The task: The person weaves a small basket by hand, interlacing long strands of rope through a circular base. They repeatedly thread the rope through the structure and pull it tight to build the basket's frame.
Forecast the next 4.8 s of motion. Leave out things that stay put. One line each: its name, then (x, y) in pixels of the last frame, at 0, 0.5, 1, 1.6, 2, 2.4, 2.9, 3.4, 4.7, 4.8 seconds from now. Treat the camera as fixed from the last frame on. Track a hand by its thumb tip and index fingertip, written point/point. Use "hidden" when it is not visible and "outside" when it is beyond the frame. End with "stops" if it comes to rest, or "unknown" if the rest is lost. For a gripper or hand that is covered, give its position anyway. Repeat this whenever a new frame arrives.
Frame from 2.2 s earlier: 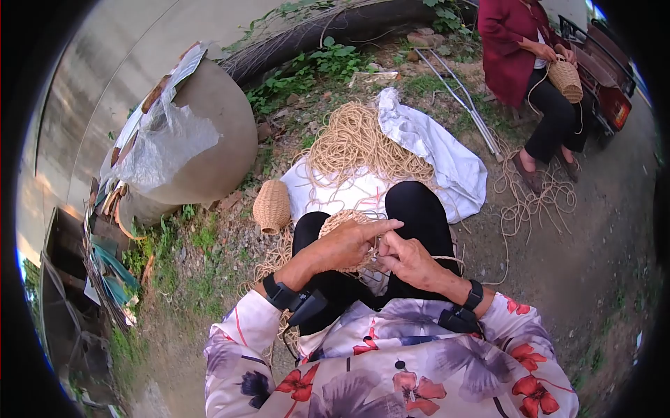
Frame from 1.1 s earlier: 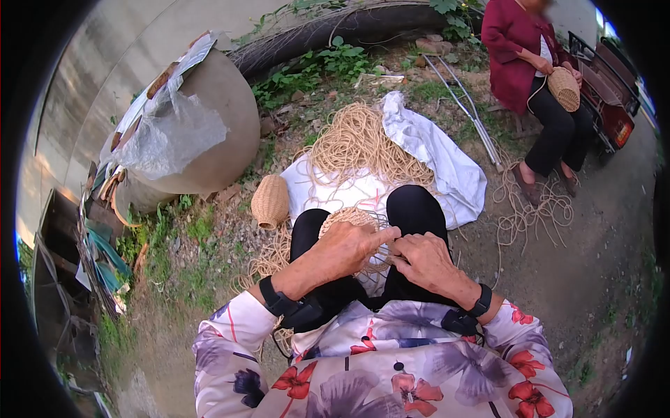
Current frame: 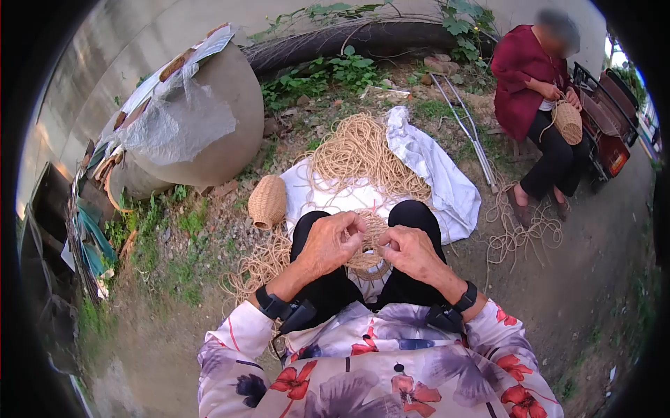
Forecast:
small partly woven rope basket: (364, 240) (364, 238) (357, 240) (353, 240) (353, 240) (351, 242) (357, 239) (357, 238) (356, 233) (357, 232)
long tan weaving rope strand: (375, 249) (393, 257) (313, 219) (455, 209) (499, 275) (424, 257) (388, 249) (386, 255) (395, 263) (399, 262)
left hand: (358, 239)/(359, 230) (367, 263)/(364, 245) (286, 200)/(282, 196) (166, 228)/(160, 221) (172, 255)/(174, 251) (334, 236)/(335, 230) (372, 273)/(375, 248) (381, 264)/(385, 250) (381, 258)/(411, 243) (381, 256)/(410, 244)
right hand: (385, 251)/(384, 244) (380, 244)/(384, 245) (400, 253)/(417, 254) (518, 185)/(518, 194) (543, 258)/(541, 261) (432, 224)/(434, 219) (397, 254)/(399, 248) (395, 260)/(396, 262) (401, 269)/(403, 264) (407, 270)/(410, 266)

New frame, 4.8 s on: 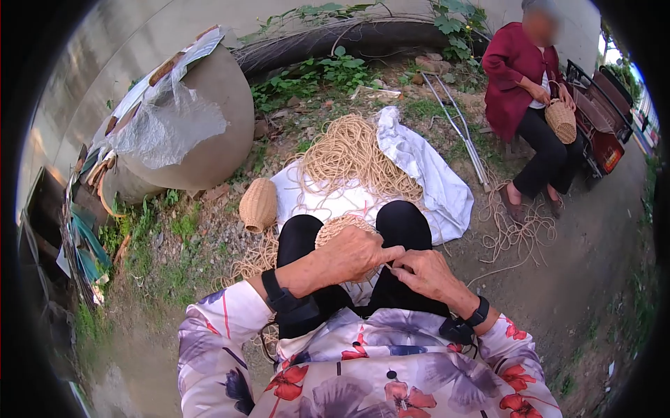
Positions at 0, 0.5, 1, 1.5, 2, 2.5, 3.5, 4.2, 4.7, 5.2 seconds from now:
small partly woven rope basket: (345, 235) (349, 238) (354, 245) (354, 242) (359, 241) (358, 240) (358, 246) (359, 247) (361, 246) (355, 245)
long tan weaving rope strand: (388, 265) (393, 264) (390, 265) (363, 261) (366, 259) (361, 257) (326, 268) (295, 267) (293, 271) (290, 274)
left hand: (369, 260)/(399, 247) (378, 275)/(392, 264) (333, 271)/(337, 264) (347, 257)/(357, 248) (348, 264)/(364, 232) (349, 262)/(368, 224) (317, 267)/(313, 269) (267, 263)/(275, 275) (271, 275)/(280, 284) (279, 274)/(284, 273)
right hand: (397, 273)/(400, 270) (406, 268)/(412, 261) (376, 229)/(373, 226) (366, 250)/(361, 235) (371, 253)/(373, 251) (369, 255)/(369, 249) (373, 259)/(373, 255) (380, 274)/(371, 261) (372, 280)/(368, 262) (332, 278)/(308, 241)

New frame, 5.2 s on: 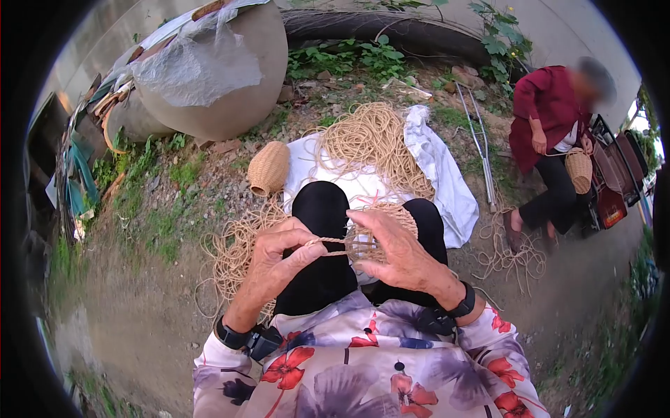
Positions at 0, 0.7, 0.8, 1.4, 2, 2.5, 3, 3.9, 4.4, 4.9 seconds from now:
small partly woven rope basket: (385, 230) (379, 233) (379, 232) (384, 229) (387, 228) (378, 232) (378, 231) (372, 231) (378, 232) (364, 230)
long tan weaving rope strand: (329, 246) (351, 253) (353, 253) (359, 255) (364, 245) (317, 248) (337, 250) (295, 244) (346, 245) (334, 246)
left hand: (318, 243)/(320, 243) (348, 250)/(347, 246) (349, 249)/(349, 245) (351, 263)/(353, 252) (358, 259)/(356, 253) (299, 253)/(289, 256) (343, 246)/(340, 249) (242, 242)/(239, 243) (345, 248)/(346, 243) (323, 244)/(320, 244)
right hand: (364, 258)/(355, 215) (385, 239)/(382, 235) (382, 235)/(380, 231) (366, 247)/(359, 239) (369, 242)/(359, 230) (418, 250)/(421, 245) (410, 264)/(415, 258) (413, 263)/(416, 255) (412, 261)/(414, 254) (414, 266)/(416, 259)

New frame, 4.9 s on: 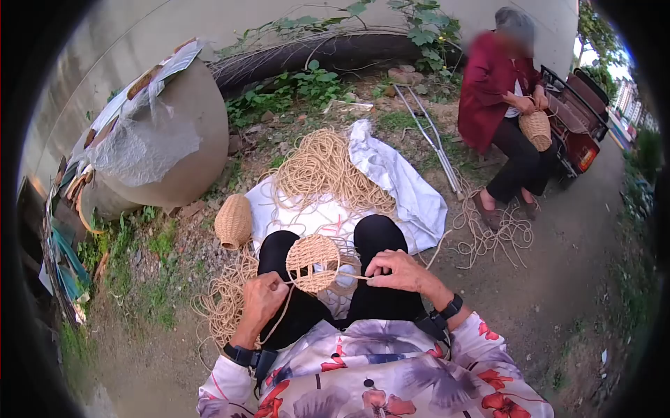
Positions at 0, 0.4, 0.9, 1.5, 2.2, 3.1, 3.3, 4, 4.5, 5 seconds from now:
small partly woven rope basket: (313, 263) (317, 263) (325, 262) (325, 264) (336, 264) (327, 263) (328, 262) (324, 263) (329, 263) (330, 265)
long tan weaving rope strand: (289, 285) (254, 307) (295, 289) (289, 303) (311, 286) (307, 297) (309, 291) (291, 261) (266, 283) (274, 290)
left hand: (281, 285)/(279, 286) (172, 343)/(168, 341) (288, 291)/(290, 284) (270, 292)/(273, 279) (313, 291)/(317, 285) (305, 307)/(303, 302) (304, 300)/(301, 295) (297, 258)/(295, 253) (307, 298)/(311, 284) (318, 299)/(316, 294)
right hand: (370, 285)/(372, 278) (367, 286)/(369, 281) (370, 280)/(372, 278) (361, 271)/(359, 265) (342, 300)/(349, 278) (321, 295)/(321, 282) (321, 294)/(323, 281) (325, 296)/(315, 282) (325, 307)/(320, 286) (325, 298)/(318, 288)

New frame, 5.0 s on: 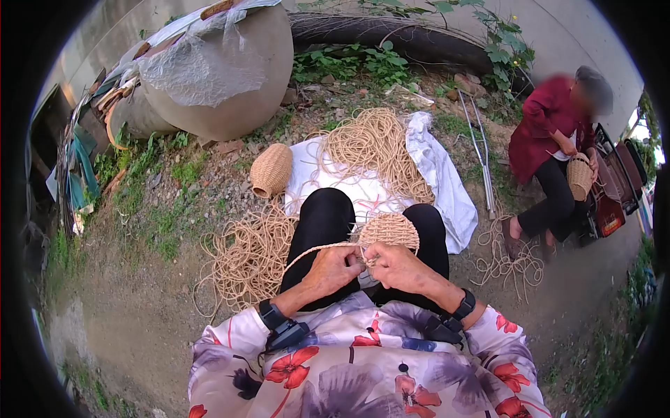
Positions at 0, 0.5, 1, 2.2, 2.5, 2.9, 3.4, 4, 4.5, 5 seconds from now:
long tan weaving rope strand: (319, 248) (336, 245) (343, 244) (266, 264) (316, 258) (322, 250) (318, 217) (331, 223) (320, 243) (323, 241)
left hand: (361, 269)/(359, 263) (356, 260)/(358, 257) (343, 259)/(345, 261) (145, 270)/(140, 267) (276, 246)/(279, 229) (298, 251)/(291, 253) (241, 223)/(239, 211) (366, 253)/(368, 256) (362, 247)/(362, 252) (364, 248)/(363, 255)
right hand: (373, 270)/(367, 258) (372, 268)/(367, 265) (363, 255)/(363, 243) (399, 233)/(393, 230) (395, 237)/(388, 234) (409, 227)/(398, 223) (369, 230)/(383, 233) (396, 243)/(406, 252) (367, 241)/(365, 240) (381, 247)/(378, 238)

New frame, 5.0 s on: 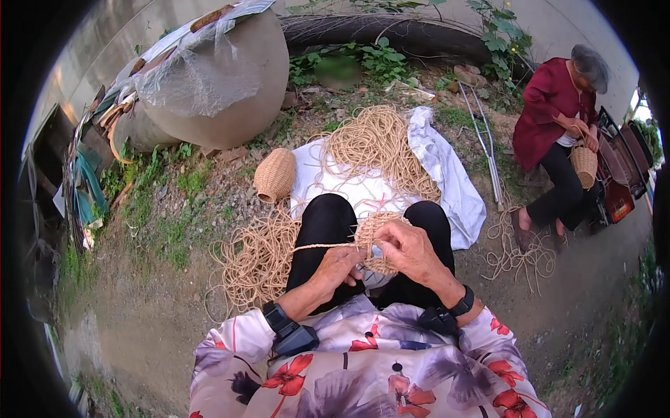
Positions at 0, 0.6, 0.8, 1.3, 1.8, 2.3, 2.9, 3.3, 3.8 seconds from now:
long tan weaving rope strand: (322, 246) (335, 249) (336, 250) (341, 249) (338, 248) (421, 230) (432, 246) (370, 247) (371, 249)
left hand: (365, 250)/(365, 258) (362, 254)/(366, 254) (362, 253)/(371, 250) (370, 250)/(376, 254) (356, 248)/(361, 252) (355, 250)/(364, 252) (407, 241)/(413, 233) (361, 245)/(360, 241) (366, 248)/(364, 249)
right hand: (381, 249)/(378, 240) (372, 259)/(368, 235) (372, 257)/(370, 239) (373, 255)/(376, 248) (391, 269)/(400, 264) (438, 237)/(427, 227) (439, 252)/(438, 250) (396, 248)/(399, 243) (419, 239)/(416, 230)

